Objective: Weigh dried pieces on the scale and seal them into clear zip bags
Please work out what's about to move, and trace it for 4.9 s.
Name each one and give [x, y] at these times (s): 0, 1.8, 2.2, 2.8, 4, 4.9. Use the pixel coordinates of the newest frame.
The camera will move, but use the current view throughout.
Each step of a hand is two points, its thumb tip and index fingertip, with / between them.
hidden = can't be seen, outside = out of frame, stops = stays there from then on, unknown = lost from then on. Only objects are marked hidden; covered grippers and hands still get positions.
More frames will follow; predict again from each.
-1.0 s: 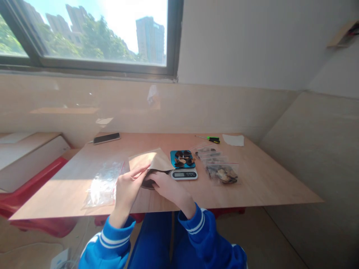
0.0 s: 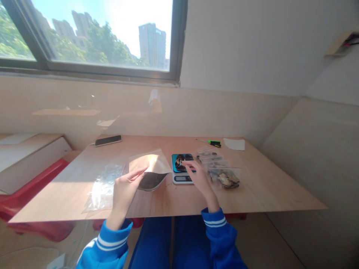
kraft paper pouch: [150, 168] [154, 170] [153, 168] [146, 161] stops
clear zip bag: [105, 188] [105, 188] [105, 188] [105, 188] [170, 185] [160, 183]
left hand: [144, 174]/[146, 169] [150, 179]/[152, 174] [149, 178]/[150, 173] [121, 179]/[122, 170] [163, 193]/[166, 190] [151, 185]/[149, 181]
right hand: [187, 167]/[182, 164] [148, 183]/[143, 179] [153, 187]/[146, 183] [174, 214]/[167, 208] [167, 190]/[171, 193] [184, 167]/[182, 163]

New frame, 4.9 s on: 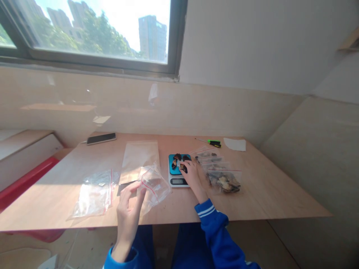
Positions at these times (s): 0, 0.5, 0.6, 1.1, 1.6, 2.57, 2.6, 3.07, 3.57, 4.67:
clear zip bag: [153, 188] [156, 189] [157, 188] [160, 187] [157, 187] [158, 184] [157, 184] [157, 184] [160, 182] [143, 180]
handful of dark dried slices: [184, 167] [186, 165] [189, 163] [165, 174] [161, 181] [157, 185] [157, 185] [157, 186] [158, 186] hidden
left hand: [143, 191]/[142, 186] [147, 188]/[146, 184] [147, 187]/[147, 183] [155, 181]/[153, 172] [152, 184]/[148, 176] [147, 184]/[144, 177] [146, 184]/[144, 177] [145, 184]/[144, 178] [151, 182]/[149, 176] [133, 184]/[130, 178]
right hand: [181, 169]/[179, 164] [185, 166]/[181, 162] [185, 163]/[182, 158] [159, 177]/[155, 167] [162, 177]/[157, 178] [172, 164]/[172, 155] [173, 165]/[172, 155] [178, 165]/[175, 157] [182, 162]/[177, 159] [163, 177]/[165, 171]

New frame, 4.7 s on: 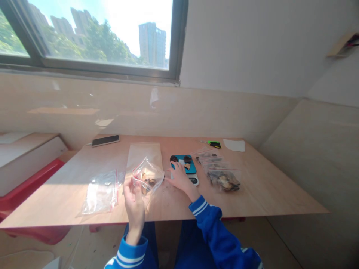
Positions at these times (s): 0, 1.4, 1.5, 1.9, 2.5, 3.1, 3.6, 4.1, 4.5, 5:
clear zip bag: [148, 179] [158, 179] [156, 179] [157, 180] [157, 180] [163, 180] [172, 184] [175, 188] [171, 197] [173, 197]
round dark dried slice: [174, 159] [164, 153] [156, 176] hidden hidden hidden hidden hidden hidden hidden
dark dried slice: [187, 159] hidden hidden [187, 161] [187, 160] [164, 180] hidden hidden hidden hidden
left hand: [139, 181]/[136, 177] [149, 179]/[146, 174] [148, 179]/[146, 175] [147, 180]/[145, 175] [146, 180]/[145, 175] [151, 178]/[151, 172] [156, 181]/[163, 174] [162, 184]/[164, 180] [148, 181]/[153, 183] [152, 178]/[154, 183]
right hand: [166, 177]/[167, 171] [171, 158]/[167, 152] [174, 162]/[167, 155] [188, 168]/[184, 165] [186, 161]/[182, 157] [177, 160]/[171, 154] [187, 168]/[185, 170] [185, 178]/[182, 179] [195, 178]/[191, 182] [203, 181]/[194, 182]

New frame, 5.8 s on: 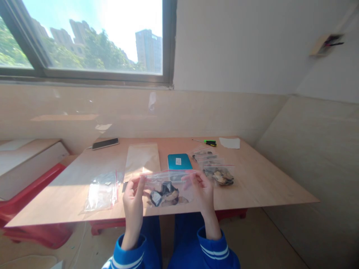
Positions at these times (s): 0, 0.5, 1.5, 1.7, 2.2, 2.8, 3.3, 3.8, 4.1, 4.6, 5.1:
left hand: [144, 178]/[145, 178] [145, 178]/[146, 177] [143, 181]/[145, 180] [143, 181]/[145, 181] [147, 181]/[148, 180] [152, 183]/[152, 182] [152, 184]/[152, 184] [153, 183]/[153, 185] [151, 183]/[151, 185] [160, 185]/[159, 184] [159, 185]/[157, 184]
right hand: [191, 173]/[187, 174] [193, 173]/[187, 175] [182, 174]/[180, 176] [182, 174]/[180, 176] [185, 173]/[184, 174] [177, 177]/[175, 177] [180, 179]/[178, 179] [182, 179]/[179, 180] [180, 179]/[179, 181] [175, 181]/[175, 179] [175, 182]/[176, 183]

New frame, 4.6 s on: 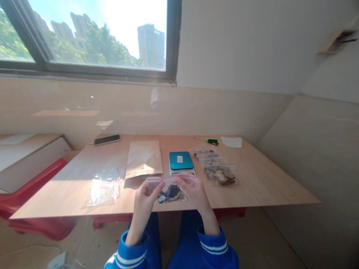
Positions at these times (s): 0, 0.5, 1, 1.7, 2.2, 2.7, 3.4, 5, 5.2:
kraft paper pouch: [144, 161] [144, 161] [144, 161] [144, 161] [144, 161] [144, 161] [144, 161] [148, 168] [148, 167]
clear zip bag: [170, 190] [170, 190] [169, 188] [170, 188] [170, 188] [171, 187] [219, 176] [217, 168] [217, 168]
left hand: [163, 182]/[161, 181] [161, 182]/[159, 181] [164, 185]/[164, 185] [164, 184]/[165, 183] [170, 185]/[170, 185] [171, 185]/[170, 186] [141, 177]/[144, 167] [150, 173]/[150, 168] [148, 171]/[148, 167]
right hand: [177, 178]/[177, 177] [177, 180]/[178, 181] [179, 179]/[178, 177] [173, 182]/[173, 181] [177, 178]/[175, 183] [174, 178]/[173, 183] [218, 174]/[224, 165] [151, 176]/[144, 179] [153, 178]/[145, 182]

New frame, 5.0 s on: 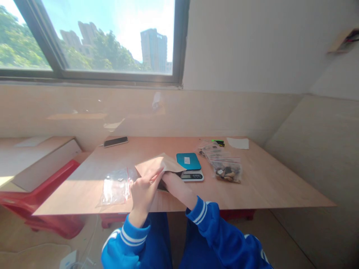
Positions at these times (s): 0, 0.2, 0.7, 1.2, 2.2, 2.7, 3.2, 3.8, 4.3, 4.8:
kraft paper pouch: [159, 169] [159, 168] [161, 167] [161, 166] [161, 168] [162, 170] [160, 168] [158, 164] [156, 159] [155, 160]
tan and black dried slices: hidden hidden [165, 174] [187, 157] [190, 159] [190, 159] [190, 159] [190, 159] hidden hidden
pale dark-edged dried slices: hidden hidden hidden hidden hidden hidden hidden [167, 164] [186, 163] [187, 161]
left hand: [161, 174]/[160, 169] [159, 171]/[158, 168] [161, 168]/[161, 166] [159, 164]/[158, 162] [158, 167]/[158, 164] [168, 176]/[168, 172] [162, 174]/[162, 170] [159, 160]/[158, 158] [158, 159]/[156, 157] [156, 161]/[154, 160]
right hand: [161, 177]/[155, 180] [164, 178]/[156, 182] [170, 175]/[162, 176] [190, 155]/[189, 154] [196, 159]/[190, 156] [163, 181]/[156, 177] unknown

